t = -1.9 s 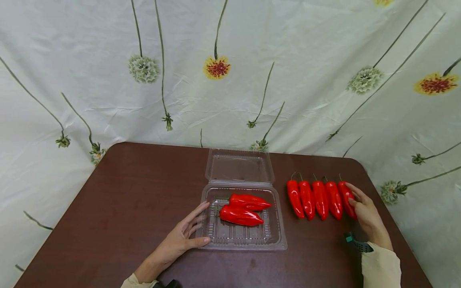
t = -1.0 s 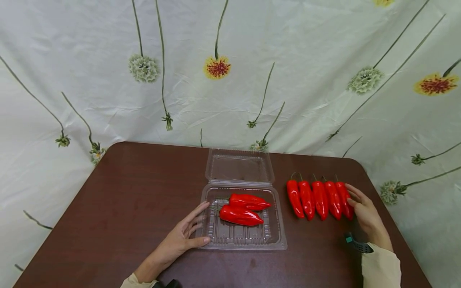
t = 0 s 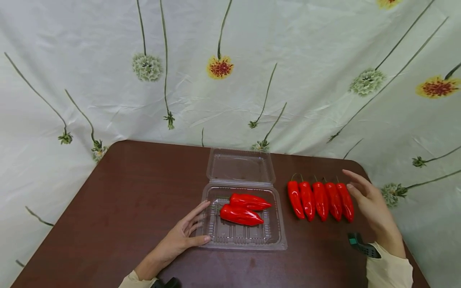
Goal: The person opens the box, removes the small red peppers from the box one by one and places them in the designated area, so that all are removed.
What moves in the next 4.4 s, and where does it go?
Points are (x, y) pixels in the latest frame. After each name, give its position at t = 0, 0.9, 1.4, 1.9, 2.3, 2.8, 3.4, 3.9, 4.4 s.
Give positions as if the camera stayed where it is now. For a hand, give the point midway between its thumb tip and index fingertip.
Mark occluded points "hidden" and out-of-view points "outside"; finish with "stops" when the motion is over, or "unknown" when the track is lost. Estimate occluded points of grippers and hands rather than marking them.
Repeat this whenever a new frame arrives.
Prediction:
small red pepper: (241, 215) (241, 215) (241, 215) (241, 215) (240, 219) (239, 228) (241, 229) (247, 225) (260, 210)
right hand: (334, 176) (277, 186) (242, 203) (229, 209) (227, 217) (224, 227) (226, 227) (231, 222) (243, 205)

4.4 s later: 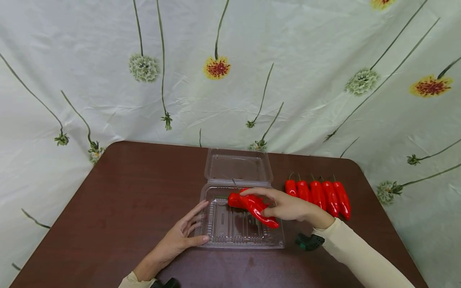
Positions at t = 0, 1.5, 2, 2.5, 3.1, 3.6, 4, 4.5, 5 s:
small red pepper: (258, 209) (345, 182) (356, 193) (356, 198) (353, 197) (352, 198) stops
right hand: (242, 205) (333, 173) (343, 183) (342, 189) (340, 190) (341, 188) (343, 189) (343, 189) (340, 185)

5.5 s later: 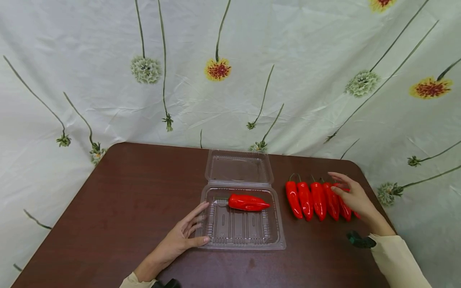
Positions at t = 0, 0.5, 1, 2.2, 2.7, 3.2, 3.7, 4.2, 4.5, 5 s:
small red pepper: (248, 203) (248, 203) (248, 203) (246, 203) (245, 208) (245, 217) (244, 221) (247, 215) (252, 211) (272, 198)
right hand: (320, 179) (291, 180) (263, 185) (234, 205) (234, 210) (234, 219) (232, 223) (236, 216) (241, 212) (260, 198)

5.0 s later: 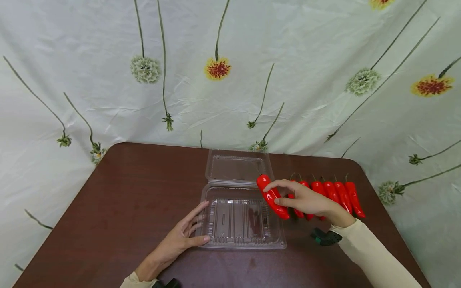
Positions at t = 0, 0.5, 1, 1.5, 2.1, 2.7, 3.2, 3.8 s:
small red pepper: (272, 198) (294, 192) (332, 188) (363, 194) (366, 198) stops
right hand: (260, 197) (281, 189) (319, 182) (349, 185) (353, 192) (355, 193) (355, 194) (358, 194)

